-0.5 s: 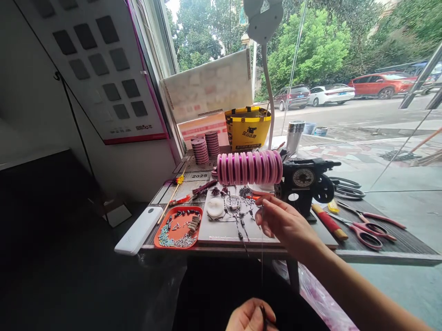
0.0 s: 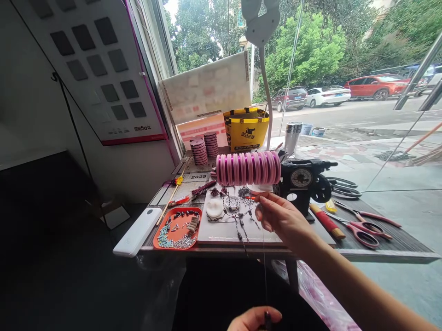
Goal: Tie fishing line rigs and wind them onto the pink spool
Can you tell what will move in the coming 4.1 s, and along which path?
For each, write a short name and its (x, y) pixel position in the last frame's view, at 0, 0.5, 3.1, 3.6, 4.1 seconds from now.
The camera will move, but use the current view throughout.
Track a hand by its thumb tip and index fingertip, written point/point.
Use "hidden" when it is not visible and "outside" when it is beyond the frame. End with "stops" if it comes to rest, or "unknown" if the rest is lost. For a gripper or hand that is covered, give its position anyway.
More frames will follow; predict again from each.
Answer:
fishing line rig with black beads: (267, 315) (267, 285) (258, 290) (258, 288) (261, 275)
right hand: (258, 198)/(254, 199) (255, 196)/(257, 202) (258, 206)/(259, 211) stops

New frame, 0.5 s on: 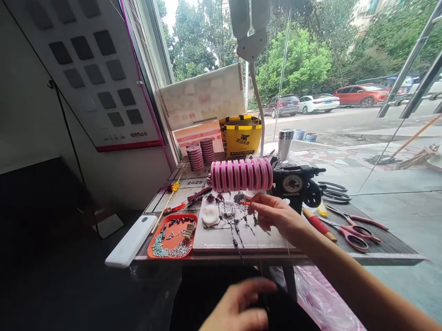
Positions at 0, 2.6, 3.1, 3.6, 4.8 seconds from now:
fishing line rig with black beads: (263, 294) (254, 301) (254, 298) (257, 284) (258, 288)
right hand: (250, 204)/(252, 210) (253, 214)/(254, 219) (253, 212)/(255, 219) (252, 212)/(254, 218) (256, 269)/(257, 279)

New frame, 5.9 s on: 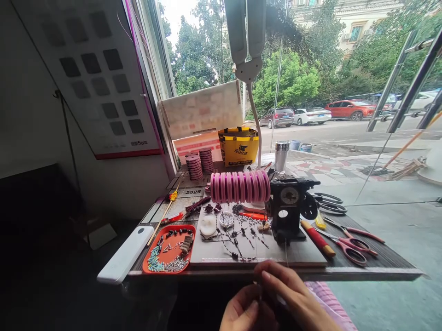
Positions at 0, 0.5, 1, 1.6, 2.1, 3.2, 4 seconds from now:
pink ribbed spool stack: (240, 187) (239, 186) (238, 187) (238, 188) (233, 189) (228, 189) (226, 189)
fishing line rig with black beads: (260, 291) (256, 233) (253, 228) hidden hidden hidden hidden
right hand: (267, 268)/(261, 272) (250, 164)/(255, 182) (244, 171)/(240, 175) (238, 164)/(249, 177) (241, 170)/(238, 173) (239, 173)/(234, 177) (238, 173)/(234, 177)

